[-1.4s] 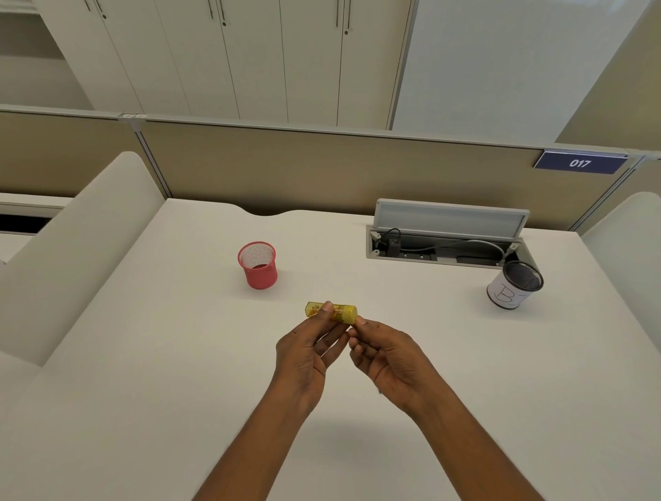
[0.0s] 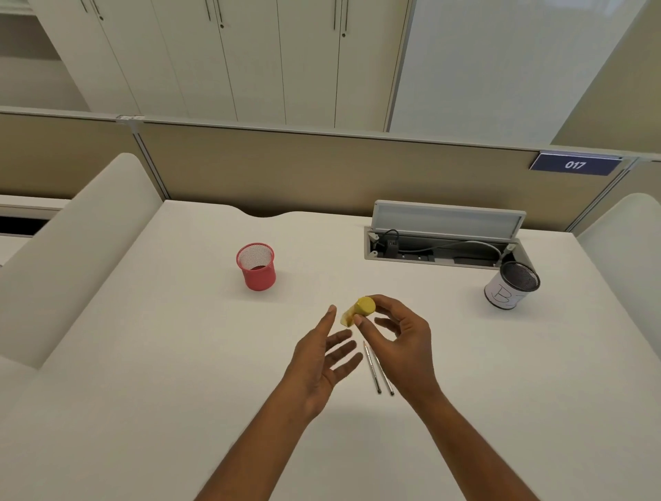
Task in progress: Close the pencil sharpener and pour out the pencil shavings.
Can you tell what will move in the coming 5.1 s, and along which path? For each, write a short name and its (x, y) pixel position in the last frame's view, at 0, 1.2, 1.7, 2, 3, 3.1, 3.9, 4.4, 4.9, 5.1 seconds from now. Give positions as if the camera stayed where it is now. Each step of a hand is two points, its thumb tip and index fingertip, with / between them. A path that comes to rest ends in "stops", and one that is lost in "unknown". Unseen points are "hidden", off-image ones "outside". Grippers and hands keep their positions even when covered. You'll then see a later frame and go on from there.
yellow sharpener cap with blade: (366, 306) (477, 311) (470, 305) (452, 312) hidden hidden (396, 329) (397, 327) (393, 322) (391, 318)
translucent yellow sharpener container: (351, 315) (485, 324) (491, 314) (473, 320) hidden hidden (410, 336) (411, 336) (408, 332) (409, 331)
left hand: (338, 308)/(342, 319) (491, 313)/(482, 306) (467, 298)/(471, 300) (447, 306)/(449, 304) (414, 324)/(419, 331) (411, 323)/(416, 332) (399, 314)/(392, 311) (399, 316)/(397, 311) (391, 309)/(393, 311) (386, 304)/(389, 313)
right hand: (361, 318)/(364, 302) (481, 328)/(488, 304) (494, 322)/(499, 299) (473, 325)/(470, 304) (411, 338)/(404, 339) (408, 337)/(404, 340) (392, 339)/(399, 302) (390, 337)/(398, 302) (394, 336)/(397, 321) (394, 333)/(395, 317)

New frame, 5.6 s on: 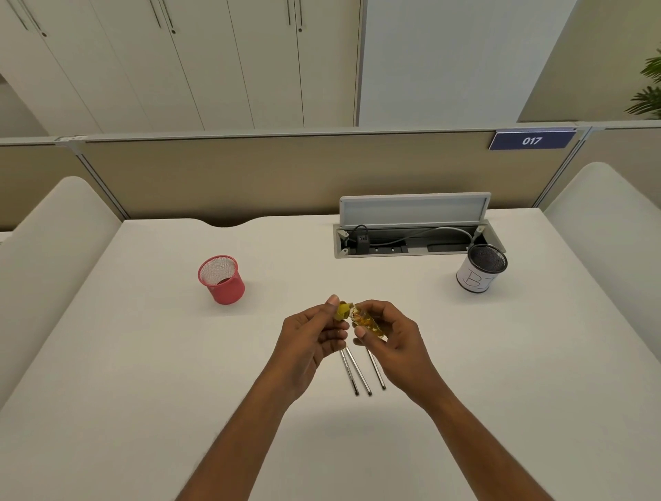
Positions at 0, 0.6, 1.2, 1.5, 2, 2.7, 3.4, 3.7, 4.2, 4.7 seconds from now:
yellow sharpener cap with blade: (343, 310) (349, 301) (344, 298) (342, 290) (339, 284) (335, 286) (331, 287) (329, 287) (326, 278) (319, 283)
translucent yellow sharpener container: (368, 322) (374, 304) (456, 258) (494, 239) (506, 255) (496, 254) (499, 259) (503, 255) (487, 241) (380, 263)
left hand: (336, 299)/(350, 313) (344, 295)/(364, 300) (340, 294)/(359, 295) (343, 289)/(354, 289) (339, 284)/(351, 283) (337, 283)/(347, 285) (330, 283)/(342, 285) (324, 283)/(341, 283) (322, 275)/(339, 275) (314, 278)/(331, 280)
right hand: (359, 329)/(358, 310) (371, 315)/(369, 298) (450, 265)/(453, 249) (487, 249)/(494, 234) (511, 261)/(517, 239) (514, 263)/(498, 247) (518, 269)/(498, 255) (514, 266)/(502, 249) (483, 250)/(490, 237) (384, 277)/(383, 257)

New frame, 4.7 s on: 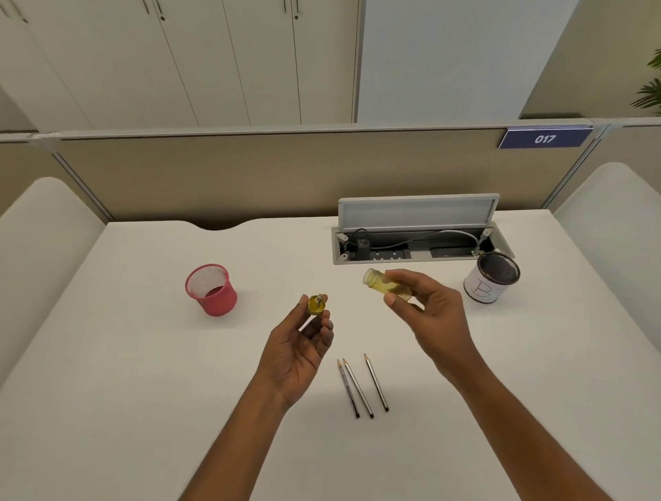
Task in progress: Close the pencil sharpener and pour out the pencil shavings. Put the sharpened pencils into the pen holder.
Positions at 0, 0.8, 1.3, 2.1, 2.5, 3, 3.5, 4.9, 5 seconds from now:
yellow sharpener cap with blade: (316, 305) (312, 334) (317, 347) (320, 359) (326, 363) (313, 353) (314, 357) (237, 316) (235, 317)
translucent yellow sharpener container: (385, 283) (341, 332) (335, 347) (338, 361) (342, 363) (333, 354) (332, 360) (254, 310) (251, 313)
left hand: (311, 299)/(330, 300) (303, 328)/(315, 327) (310, 339)/(319, 344) (315, 345)/(320, 358) (318, 353)/(328, 357) (306, 336)/(322, 351) (305, 344)/(320, 358) (236, 317)/(230, 312) (234, 319)/(228, 314)
right hand: (389, 298)/(388, 276) (345, 342)/(337, 320) (343, 356)/(331, 335) (341, 369)/(337, 346) (342, 363)/(337, 348) (339, 363)/(335, 338) (330, 369)/(330, 346) (266, 312)/(264, 298) (265, 314)/(262, 301)

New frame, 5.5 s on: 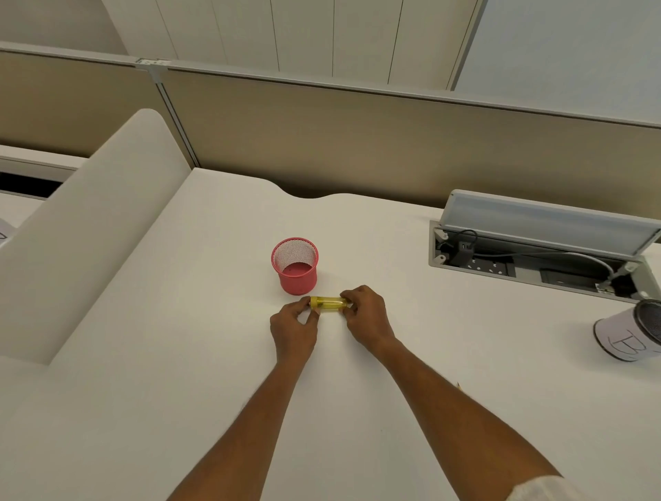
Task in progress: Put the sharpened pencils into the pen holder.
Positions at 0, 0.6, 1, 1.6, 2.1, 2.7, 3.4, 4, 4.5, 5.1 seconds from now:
black and silver pencil: (446, 439) (446, 439) (446, 439) (446, 439) (446, 439) (435, 416) (479, 412) (564, 429) (559, 431) (537, 409)
black and silver pencil: (452, 428) (452, 428) (452, 428) (452, 428) (452, 428) (452, 428) (452, 428) (460, 434) (456, 431) (442, 401)
left hand: (317, 310)/(307, 300) (314, 312)/(303, 303) (313, 316)/(300, 305) (324, 322)/(315, 305) (350, 369)/(338, 338) (347, 376)/(334, 342) (364, 365)/(344, 331) (453, 396)/(429, 415) (450, 411)/(440, 423) (432, 382)/(430, 392)
right hand: (346, 308)/(342, 296) (346, 313)/(344, 296) (351, 319)/(351, 301) (415, 335)/(419, 324) (436, 409)/(443, 411) (436, 413)/(435, 420) (468, 412)/(470, 423) (544, 419)/(544, 429) (541, 421)/(540, 430) (522, 401)/(520, 409)

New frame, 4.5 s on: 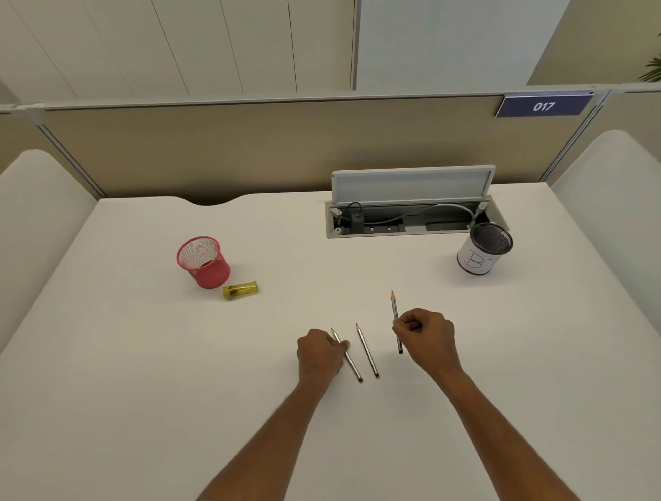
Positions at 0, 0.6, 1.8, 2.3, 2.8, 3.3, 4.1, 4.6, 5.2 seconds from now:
black and silver pencil: (397, 322) (379, 310) (243, 272) (226, 254) (206, 230) (205, 237) (200, 255) stops
black and silver pencil: (347, 355) (323, 333) (146, 233) (176, 245) (185, 251) (193, 252) (190, 262) stops
left hand: (348, 345)/(339, 355) (324, 323)/(323, 331) (160, 229)/(156, 232) (187, 240)/(183, 240) (195, 245)/(186, 246) (196, 248)/(188, 247) (177, 267)/(169, 261) (164, 274)/(173, 273) (241, 316)/(215, 303)
right hand: (399, 325)/(398, 331) (382, 314)/(380, 320) (250, 275)/(243, 276) (231, 257)/(227, 248) (206, 230)/(208, 228) (201, 235)/(206, 233) (203, 261)/(216, 245) (200, 248)/(200, 243) (307, 289)/(311, 287)

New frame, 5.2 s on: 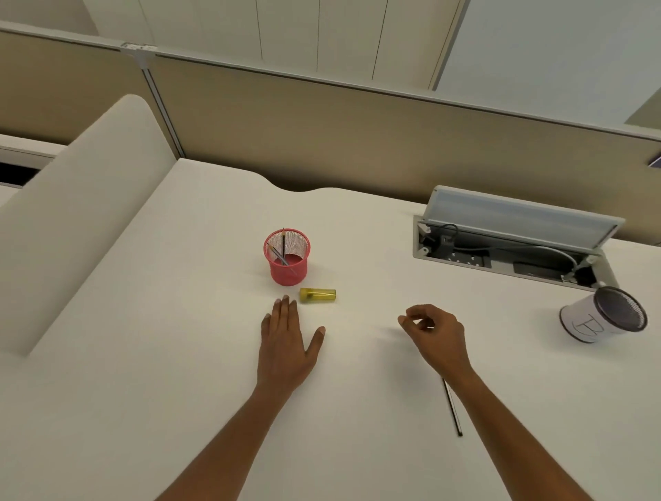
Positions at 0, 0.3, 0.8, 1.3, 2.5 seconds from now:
black and silver pencil: (450, 403) (450, 403) (451, 387) (423, 352) (295, 239)
right hand: (402, 319)/(406, 316) (446, 364)/(452, 362) (452, 398)/(456, 407) (419, 345)/(421, 345) (294, 239)/(298, 236)

